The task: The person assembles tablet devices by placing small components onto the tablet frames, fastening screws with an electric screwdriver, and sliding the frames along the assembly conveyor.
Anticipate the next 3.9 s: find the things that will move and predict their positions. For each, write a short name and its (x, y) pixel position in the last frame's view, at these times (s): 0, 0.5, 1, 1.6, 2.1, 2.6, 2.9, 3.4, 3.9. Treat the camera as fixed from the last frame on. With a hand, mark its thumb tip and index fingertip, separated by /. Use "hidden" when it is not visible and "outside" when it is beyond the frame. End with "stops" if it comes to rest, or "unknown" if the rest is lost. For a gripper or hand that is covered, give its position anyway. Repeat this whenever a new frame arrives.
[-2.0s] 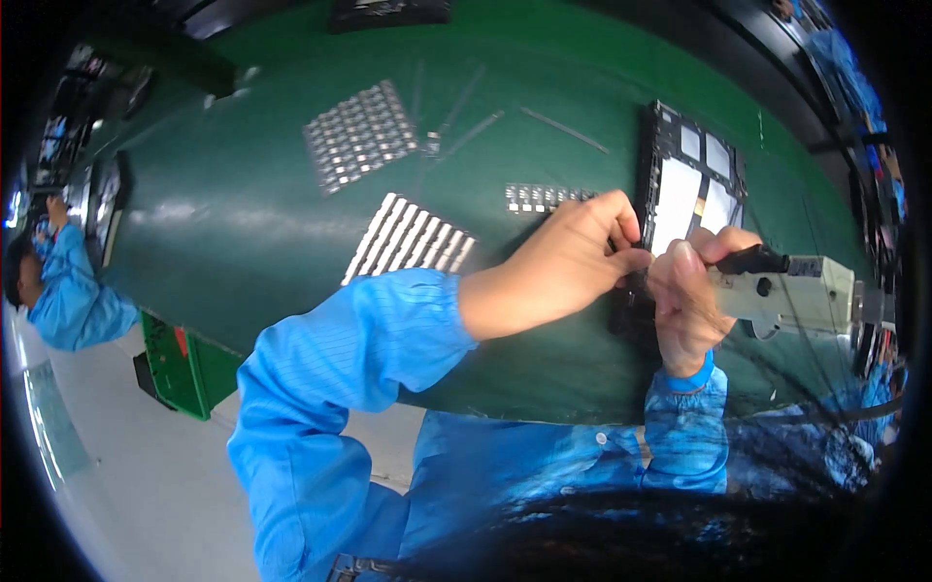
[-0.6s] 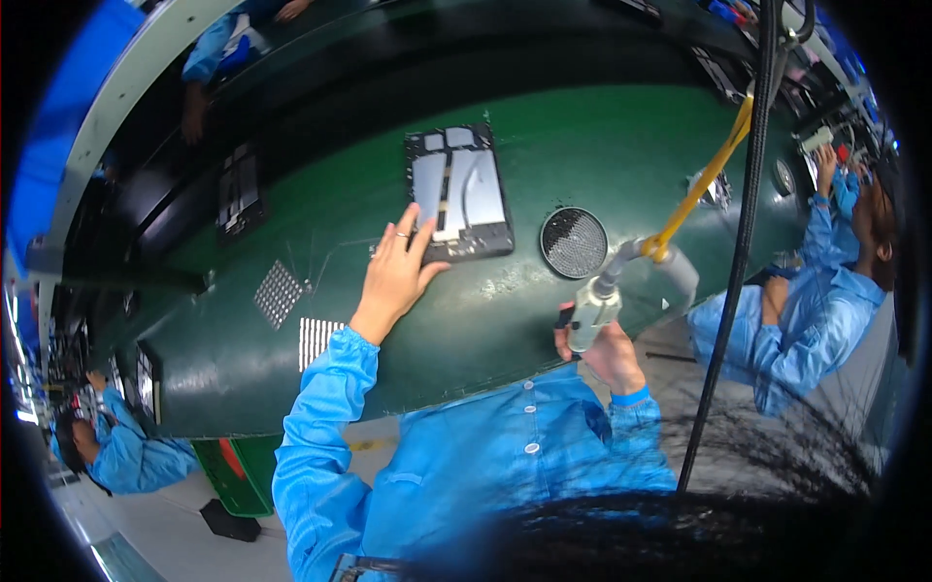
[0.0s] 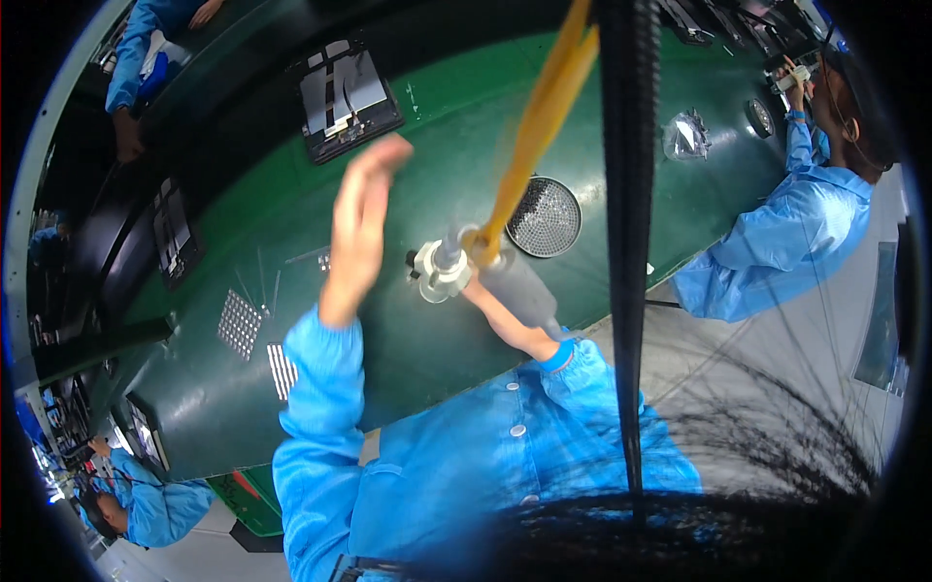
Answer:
white electric screwdriver: (443, 269) (498, 270) (593, 202) (603, 138) (611, 144) (677, 180) (698, 179) (716, 168) (710, 156)
round black perforated screw tray: (543, 217) (548, 221) (578, 234) (602, 245) stops
left hand: (378, 185)/(383, 147) (403, 216)/(491, 225) (542, 231)/(568, 169) (529, 188)/(526, 175) (552, 189)/(552, 167) (604, 219)/(602, 196) (606, 215)/(605, 197) (591, 172)/(588, 159) (596, 174)/(599, 169)
right hand: (457, 286)/(435, 268) (524, 252)/(568, 180) (527, 231)/(534, 193) (559, 167)/(570, 152) (563, 171)/(572, 153) (621, 199)/(628, 182) (639, 191)/(647, 174) (662, 171)/(670, 156) (659, 162)/(665, 148)

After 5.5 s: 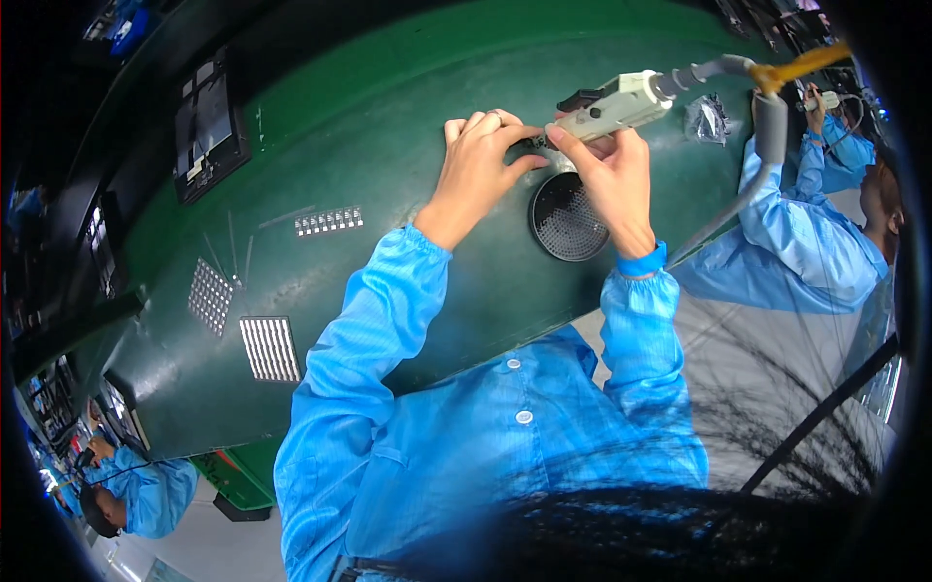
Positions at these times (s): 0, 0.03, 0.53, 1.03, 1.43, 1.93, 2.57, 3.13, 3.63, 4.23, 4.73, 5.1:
white electric screwdriver: (615, 108) (621, 110) (670, 151) (602, 85) (586, 78) (644, 129) (580, 66) (598, 65) (621, 86) (626, 72) (581, 48) (596, 47)
round black perforated screw tray: (569, 217) (569, 217) (569, 217) (569, 217) (569, 217) (569, 217) (569, 217) (569, 217) (569, 217) (558, 160) (569, 157) (569, 157)
left hand: (540, 164)/(534, 139) (545, 166)/(539, 141) (575, 196)/(572, 186) (535, 131)/(531, 119) (535, 126)/(532, 119) (570, 172)/(567, 164) (522, 123)/(522, 109) (533, 121)/(522, 104) (547, 142)/(538, 136) (554, 132)/(551, 123) (530, 100)/(528, 85) (543, 98)/(536, 86)
right hand: (555, 133)/(566, 117) (560, 134)/(571, 119) (598, 161)/(607, 143) (557, 111)/(568, 98) (537, 107)/(546, 96) (588, 151)/(592, 136) (538, 96)/(546, 83) (550, 92)/(554, 81) (571, 115)/(578, 106) (575, 93)/(579, 87) (541, 73)/(552, 65) (550, 70)/(557, 63)

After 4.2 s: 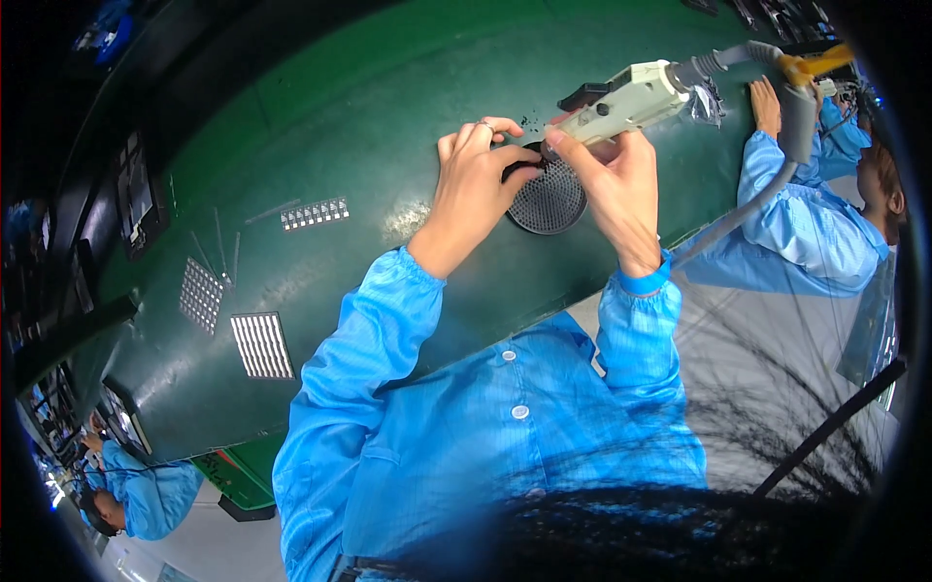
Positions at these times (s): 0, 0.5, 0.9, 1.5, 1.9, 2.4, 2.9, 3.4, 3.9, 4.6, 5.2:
white electric screwdriver: (623, 103) (569, 69) (587, 67) (670, 127) (684, 129) (691, 134) (701, 132) (709, 124) (654, 107) (598, 86) (664, 128)
left hand: (532, 172)/(530, 161) (506, 131)/(505, 113) (522, 128)/(514, 113) (526, 146)/(523, 132) (532, 118)/(526, 107) (556, 167)/(560, 161) (559, 135)/(557, 110) (566, 120)/(559, 114) (570, 155)/(571, 149) (522, 125)/(525, 115) (561, 186)/(564, 164)
right hand: (555, 131)/(561, 121) (516, 102)/(532, 90) (528, 98)/(538, 88) (596, 145)/(606, 129) (607, 141)/(617, 125) (622, 144)/(626, 135) (636, 142)/(641, 129) (643, 133)/(648, 120) (615, 131)/(626, 118) (550, 117)/(561, 106) (589, 150)/(592, 140)

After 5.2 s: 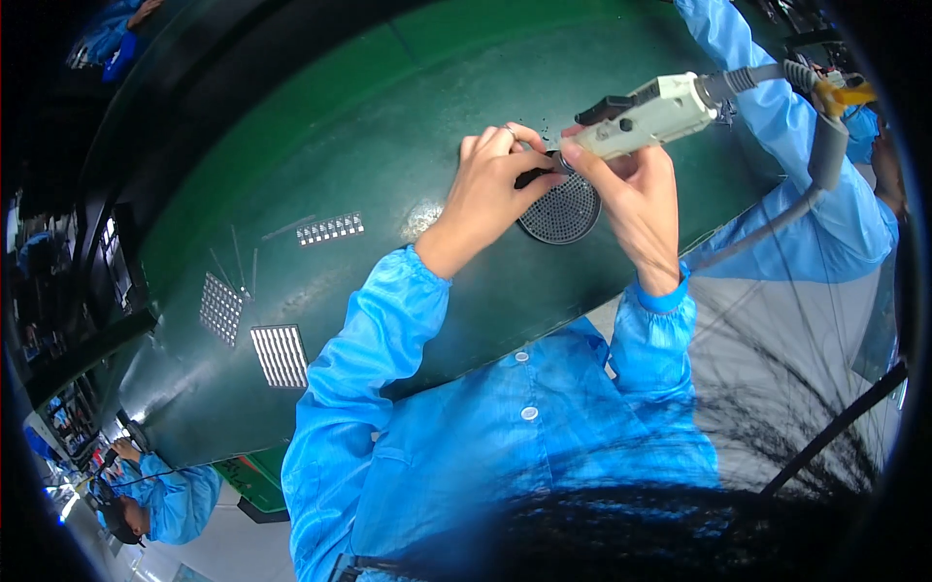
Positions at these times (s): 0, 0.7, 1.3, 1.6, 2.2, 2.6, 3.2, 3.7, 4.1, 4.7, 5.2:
white electric screwdriver: (645, 116) (594, 83) (575, 76) (620, 93) (593, 70) (570, 77) (630, 119) (621, 96) (639, 85) (607, 76) (613, 76)
left hand: (550, 185)/(550, 162) (508, 139)/(513, 122) (513, 147)/(509, 123) (534, 161)/(528, 132) (495, 142)/(499, 125) (505, 146)/(506, 125) (541, 183)/(538, 165) (511, 139)/(504, 112) (523, 129)/(516, 123) (523, 174)/(526, 165) (515, 141)/(512, 113)
right hand: (569, 149)/(573, 137) (546, 116)/(559, 109) (520, 108)/(531, 104) (550, 121)/(555, 115) (543, 100)/(558, 95) (519, 112)/(533, 105) (552, 145)/(556, 137) (558, 119)/(568, 109) (570, 102)/(578, 93) (553, 106)/(561, 93) (553, 103)/(562, 90)

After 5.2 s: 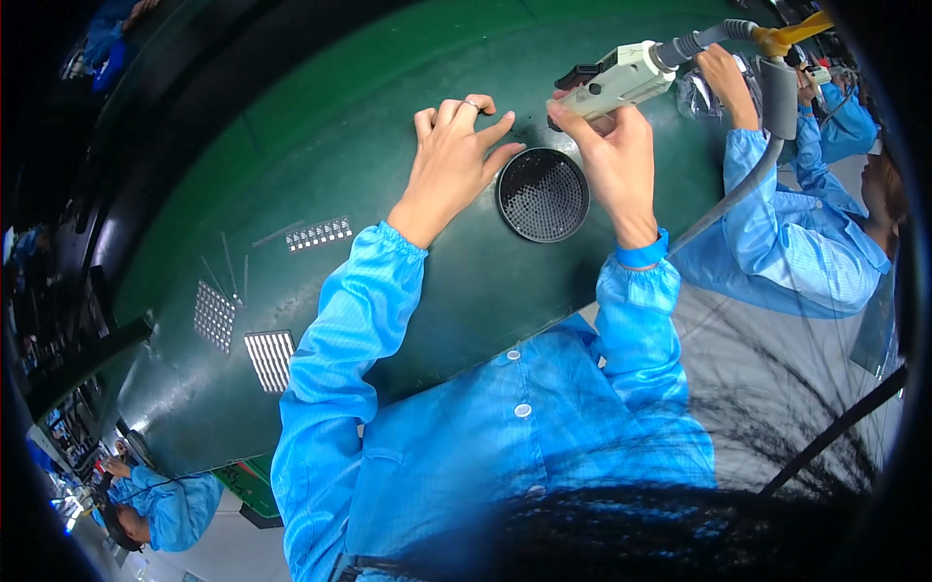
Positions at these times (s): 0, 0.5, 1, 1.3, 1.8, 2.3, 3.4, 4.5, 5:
white electric screwdriver: (616, 83) (633, 81) (628, 87) (587, 71) (560, 76) (620, 106) (562, 71) (558, 65) (630, 128)
left hand: (514, 150)/(511, 121) (525, 130)/(524, 122) (517, 123)/(513, 122) (528, 174)/(533, 169) (480, 152)/(478, 132) (530, 186)/(521, 159) (477, 148)/(476, 124) (492, 142)/(485, 130) (517, 188)/(515, 174)
right hand: (556, 111)/(564, 97) (566, 104)/(575, 92) (566, 111)/(571, 101) (541, 107)/(550, 93) (509, 115)/(524, 105) (544, 145)/(548, 128) (499, 108)/(512, 102) (497, 106)/(513, 99) (540, 152)/(544, 137)

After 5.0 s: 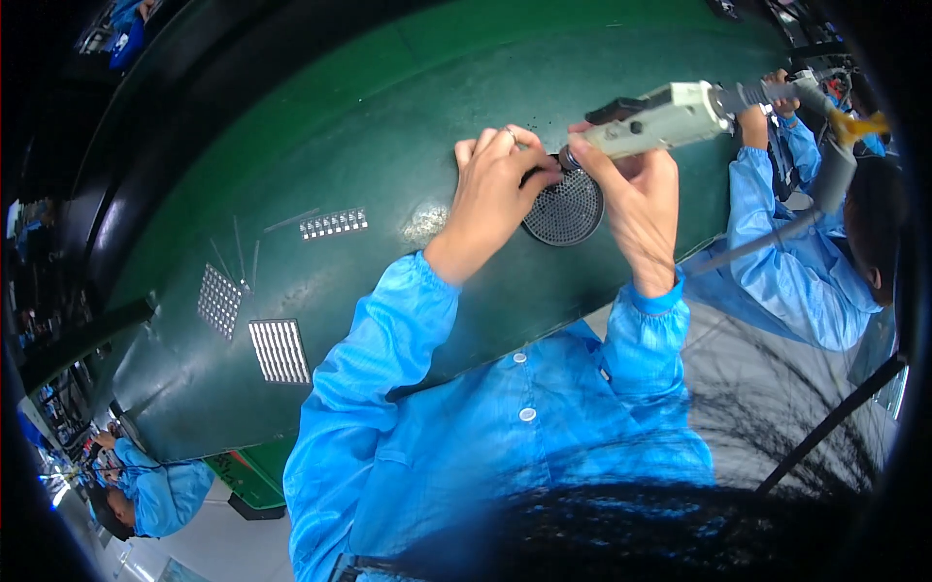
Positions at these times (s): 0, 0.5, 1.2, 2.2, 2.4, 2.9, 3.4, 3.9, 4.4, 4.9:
white electric screwdriver: (652, 122) (598, 78) (592, 84) (590, 87) (594, 88) (583, 91) (590, 91) (638, 142) (665, 140) (662, 153)
left hand: (550, 177)/(549, 163) (533, 134)/(526, 119) (509, 139)/(503, 115) (489, 131)/(494, 118) (487, 129)/(492, 117) (483, 130)/(488, 116) (484, 136)/(488, 120) (544, 197)/(548, 179) (532, 133)/(508, 121) (516, 136)/(508, 132)
right hand: (579, 137)/(581, 127) (552, 104)/(563, 96) (536, 109)/(544, 104) (537, 111)/(548, 106) (536, 111)/(547, 103) (527, 119)/(539, 114) (531, 115)/(541, 111) (569, 160)/(574, 149) (599, 148)/(607, 138) (601, 161)/(608, 153)

